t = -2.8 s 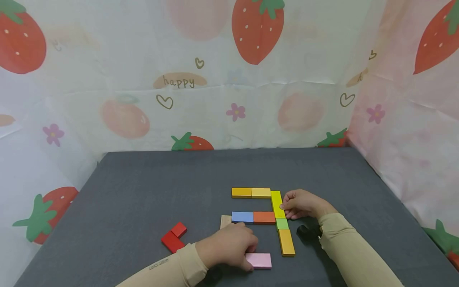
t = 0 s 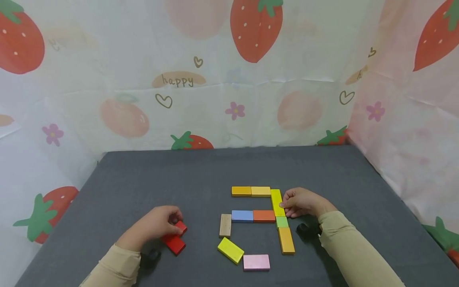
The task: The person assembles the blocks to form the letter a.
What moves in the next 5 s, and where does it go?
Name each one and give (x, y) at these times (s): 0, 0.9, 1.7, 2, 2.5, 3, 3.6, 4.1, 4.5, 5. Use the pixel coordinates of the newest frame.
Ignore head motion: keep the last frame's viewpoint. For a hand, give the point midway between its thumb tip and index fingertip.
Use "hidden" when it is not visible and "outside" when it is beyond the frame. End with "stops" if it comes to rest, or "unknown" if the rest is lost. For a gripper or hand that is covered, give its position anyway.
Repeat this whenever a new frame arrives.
small red square block: (180, 228) (208, 222) (261, 236) (272, 249) (277, 257) (277, 261) stops
left hand: (182, 221) (206, 215) (256, 227) (267, 236) (271, 243) (272, 246) (273, 251) (273, 252) (260, 254) (258, 253)

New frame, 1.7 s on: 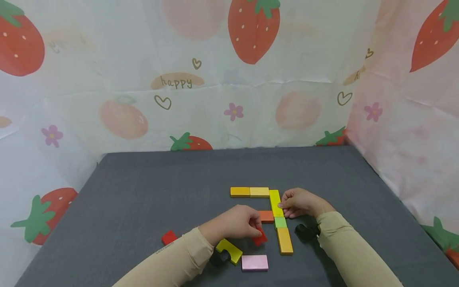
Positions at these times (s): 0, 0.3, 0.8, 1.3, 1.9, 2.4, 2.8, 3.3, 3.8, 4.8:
small red square block: (260, 237) (271, 249) (275, 257) (276, 262) stops
left hand: (255, 227) (266, 236) (270, 243) (271, 247) (272, 252) (271, 252) (259, 254) (256, 253) (232, 248) (220, 217)

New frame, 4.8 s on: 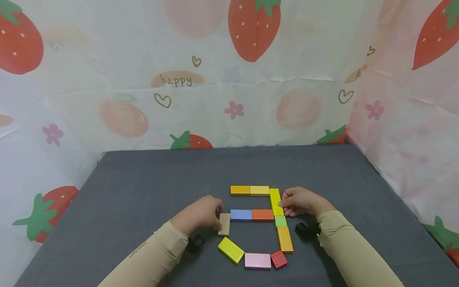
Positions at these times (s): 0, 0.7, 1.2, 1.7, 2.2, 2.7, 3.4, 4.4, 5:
long red block: (173, 241) (173, 241) (173, 241) (173, 241) (172, 243) (177, 239) (237, 229) (293, 254) (299, 261)
left hand: (220, 216) (216, 214) (190, 210) (174, 223) (171, 234) (175, 231) (233, 220) (283, 239) (288, 244)

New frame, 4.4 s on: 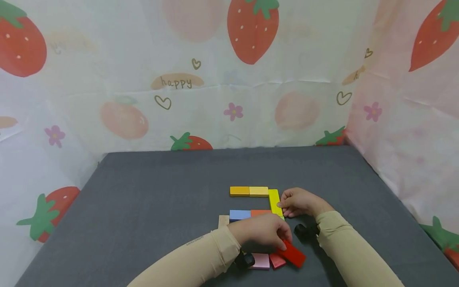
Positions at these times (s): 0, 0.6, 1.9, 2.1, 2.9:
long red block: (291, 254) (297, 261) (301, 266) stops
left hand: (282, 239) (286, 244) (286, 251) (285, 250) (257, 217)

